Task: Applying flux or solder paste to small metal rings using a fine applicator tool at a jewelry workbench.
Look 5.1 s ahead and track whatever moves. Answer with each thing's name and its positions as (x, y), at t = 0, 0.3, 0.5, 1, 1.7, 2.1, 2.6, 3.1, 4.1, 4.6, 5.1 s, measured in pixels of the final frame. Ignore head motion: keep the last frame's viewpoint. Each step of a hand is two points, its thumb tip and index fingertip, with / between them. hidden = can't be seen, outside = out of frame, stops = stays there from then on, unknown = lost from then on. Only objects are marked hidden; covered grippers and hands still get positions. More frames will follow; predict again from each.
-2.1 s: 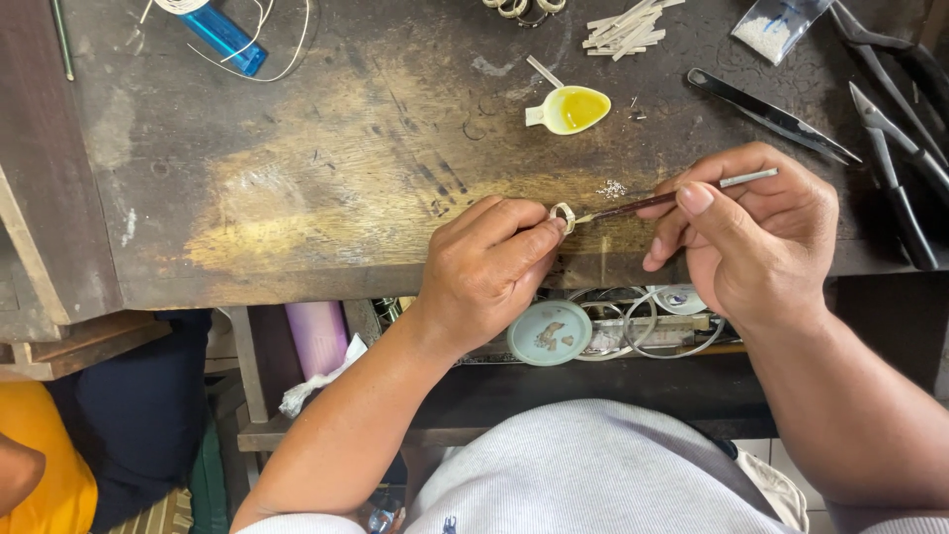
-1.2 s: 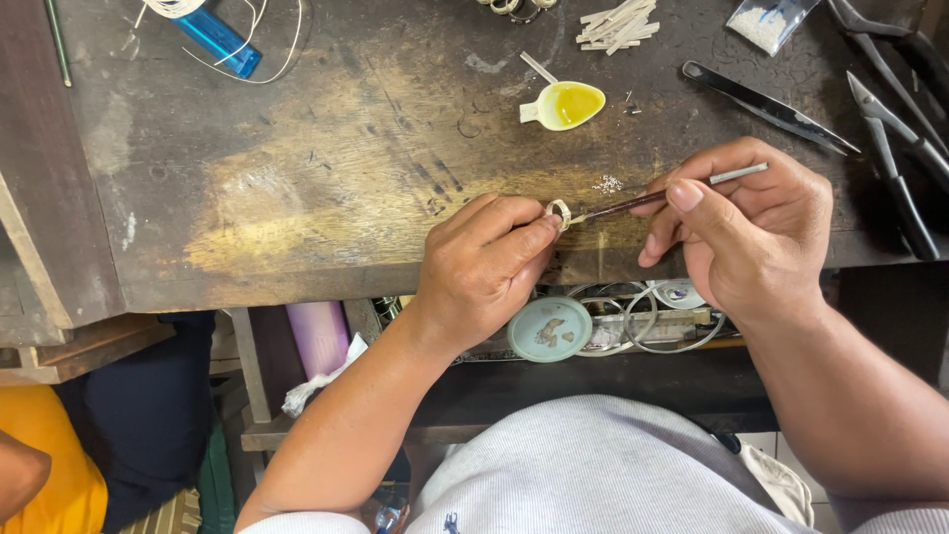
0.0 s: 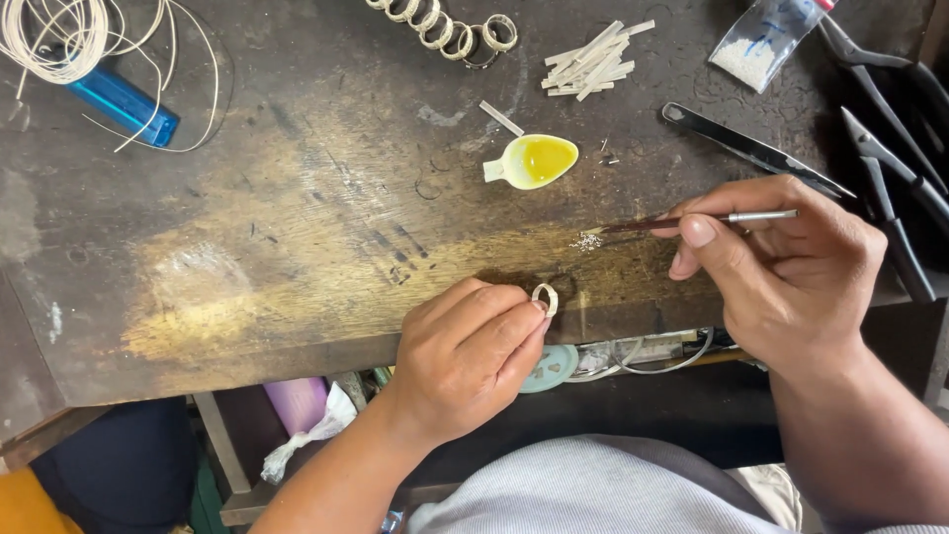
thin brown applicator brush: (692, 223) (690, 222) (693, 219) (699, 220) (667, 283) (653, 278) (653, 280) (654, 279) (656, 289) stops
right hand: (683, 215)/(690, 211) (683, 213)/(688, 212) (687, 211)/(693, 210) (696, 210)/(702, 213) (680, 280)/(667, 272) (657, 280)/(652, 269) (661, 281)/(650, 269) (659, 283)/(654, 267) (664, 300)/(650, 272) stops

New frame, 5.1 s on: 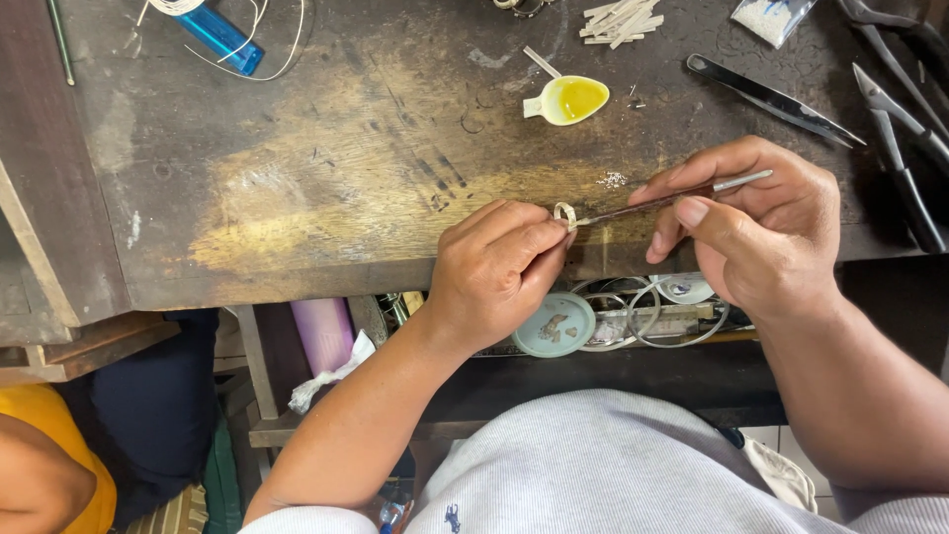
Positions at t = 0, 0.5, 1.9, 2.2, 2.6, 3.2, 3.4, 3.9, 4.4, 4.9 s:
right hand: (677, 204)/(671, 186) (684, 188)/(678, 185) (676, 183)/(674, 185) stops

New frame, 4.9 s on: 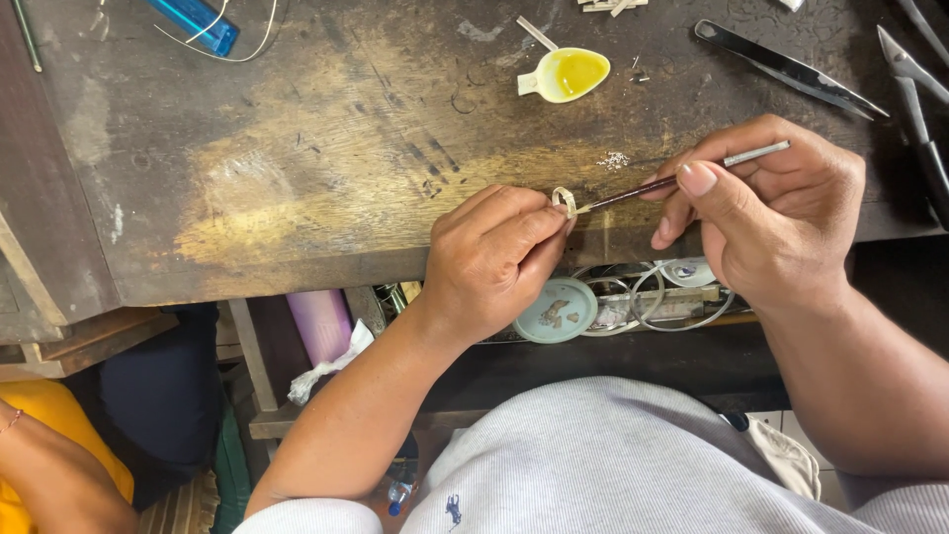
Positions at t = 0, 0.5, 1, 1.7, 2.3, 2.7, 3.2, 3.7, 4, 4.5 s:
thin brown applicator brush: (682, 178) (681, 179) (682, 178) (681, 182) (683, 181) (719, 168) (674, 218) (778, 215) (694, 172) (681, 173)
right hand: (678, 166)/(681, 171) (677, 166)/(679, 175) (680, 164)/(682, 169) (679, 174)/(684, 175) (681, 170)/(684, 175) (723, 154)/(721, 160) (682, 254)/(669, 263) (802, 231)/(796, 206) (717, 165)/(700, 169) (693, 169)/(679, 165)

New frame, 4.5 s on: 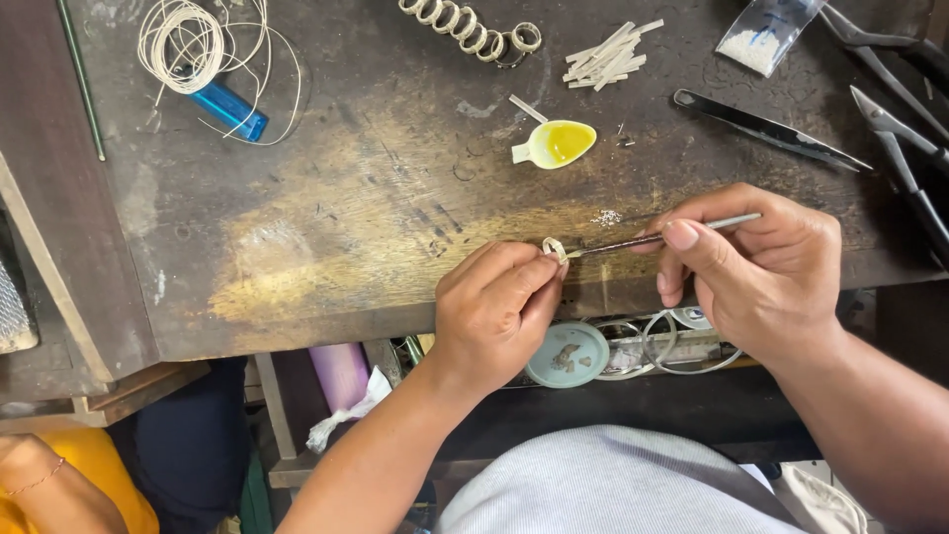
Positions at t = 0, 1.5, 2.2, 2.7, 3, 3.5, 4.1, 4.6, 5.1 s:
right hand: (674, 233)/(662, 228) (676, 232)/(668, 234) (671, 231)/(668, 234) (672, 232)/(666, 230) (674, 230)/(670, 233) (696, 227)/(686, 237) (684, 230)/(675, 240) (689, 228)/(679, 238) (687, 238)/(677, 244)

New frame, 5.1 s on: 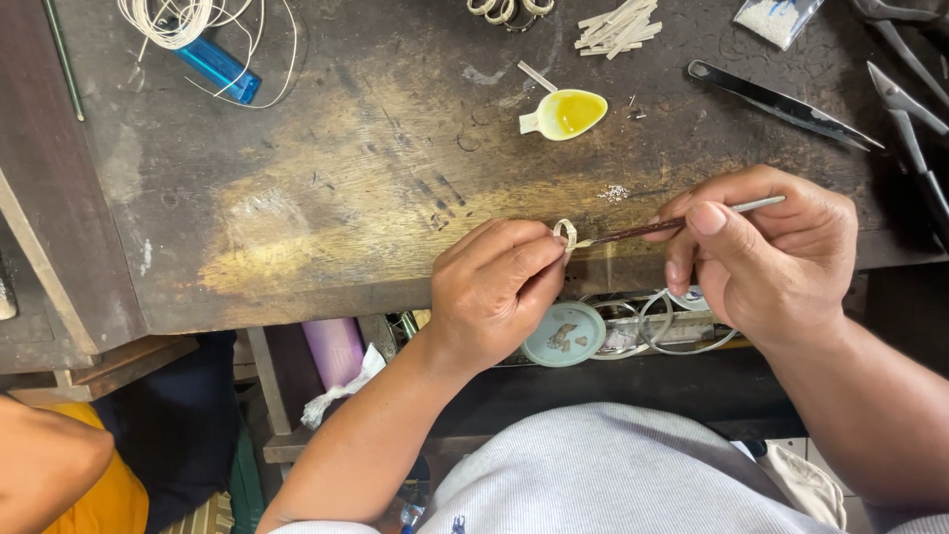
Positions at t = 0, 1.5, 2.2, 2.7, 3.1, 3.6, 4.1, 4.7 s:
small silver ring: (565, 234) (566, 235) (541, 221) (534, 231) (525, 231) (534, 234) (528, 222) (543, 333)
thin brown applicator brush: (681, 223) (684, 215) (709, 195) (701, 193) (698, 194) (701, 192) (700, 199) (691, 358)
left hand: (559, 242)/(562, 252) (562, 245)/(564, 251) (534, 239)/(531, 232) (526, 233)/(531, 219) (523, 227)/(531, 221) (525, 231)/(529, 228) (525, 245)/(514, 232) (544, 352)/(534, 336)
right hand: (700, 210)/(688, 216) (701, 201)/(688, 212) (729, 169)/(721, 191) (721, 167)/(719, 189) (721, 167)/(717, 189) (725, 166)/(719, 191) (719, 177)/(711, 190) (695, 331)/(653, 349)

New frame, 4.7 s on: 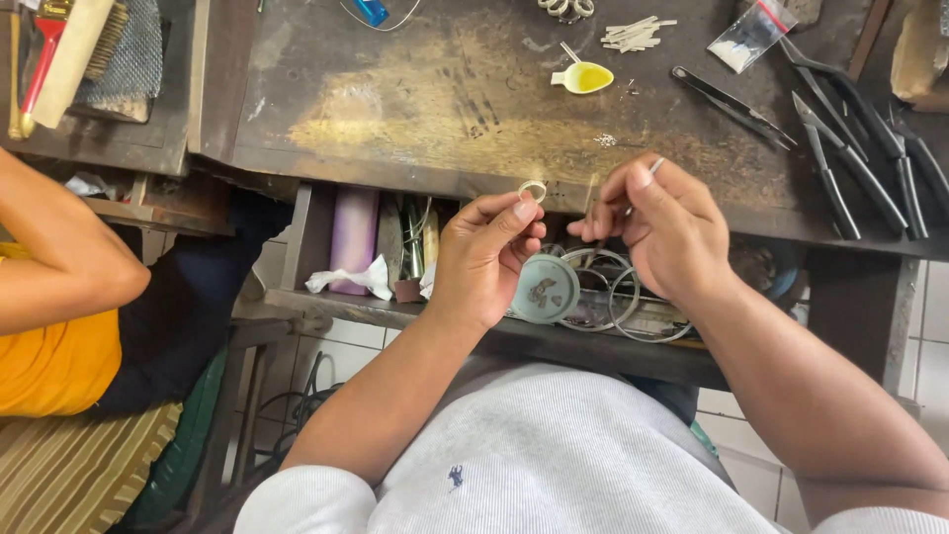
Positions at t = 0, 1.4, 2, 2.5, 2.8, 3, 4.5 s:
small silver ring: (532, 191) (604, 163) (609, 155) (606, 148) (603, 161) (609, 183) (582, 208)
thin brown applicator brush: (630, 194) (663, 168) (667, 158) (664, 154) (662, 160) (651, 165) (615, 191)
left hand: (529, 204)/(525, 197) outside/(101, 185) (123, 99)/(156, 52) (489, 182)/(474, 232) (523, 144)/(527, 166) (567, 161)/(577, 160) (572, 210)/(573, 210)
right hand: (635, 164)/(607, 190) (616, 178)/(617, 183) (624, 166)/(622, 171) (618, 163)/(615, 164) (613, 171)/(616, 170) (605, 181)/(605, 178) (581, 212)/(575, 213)

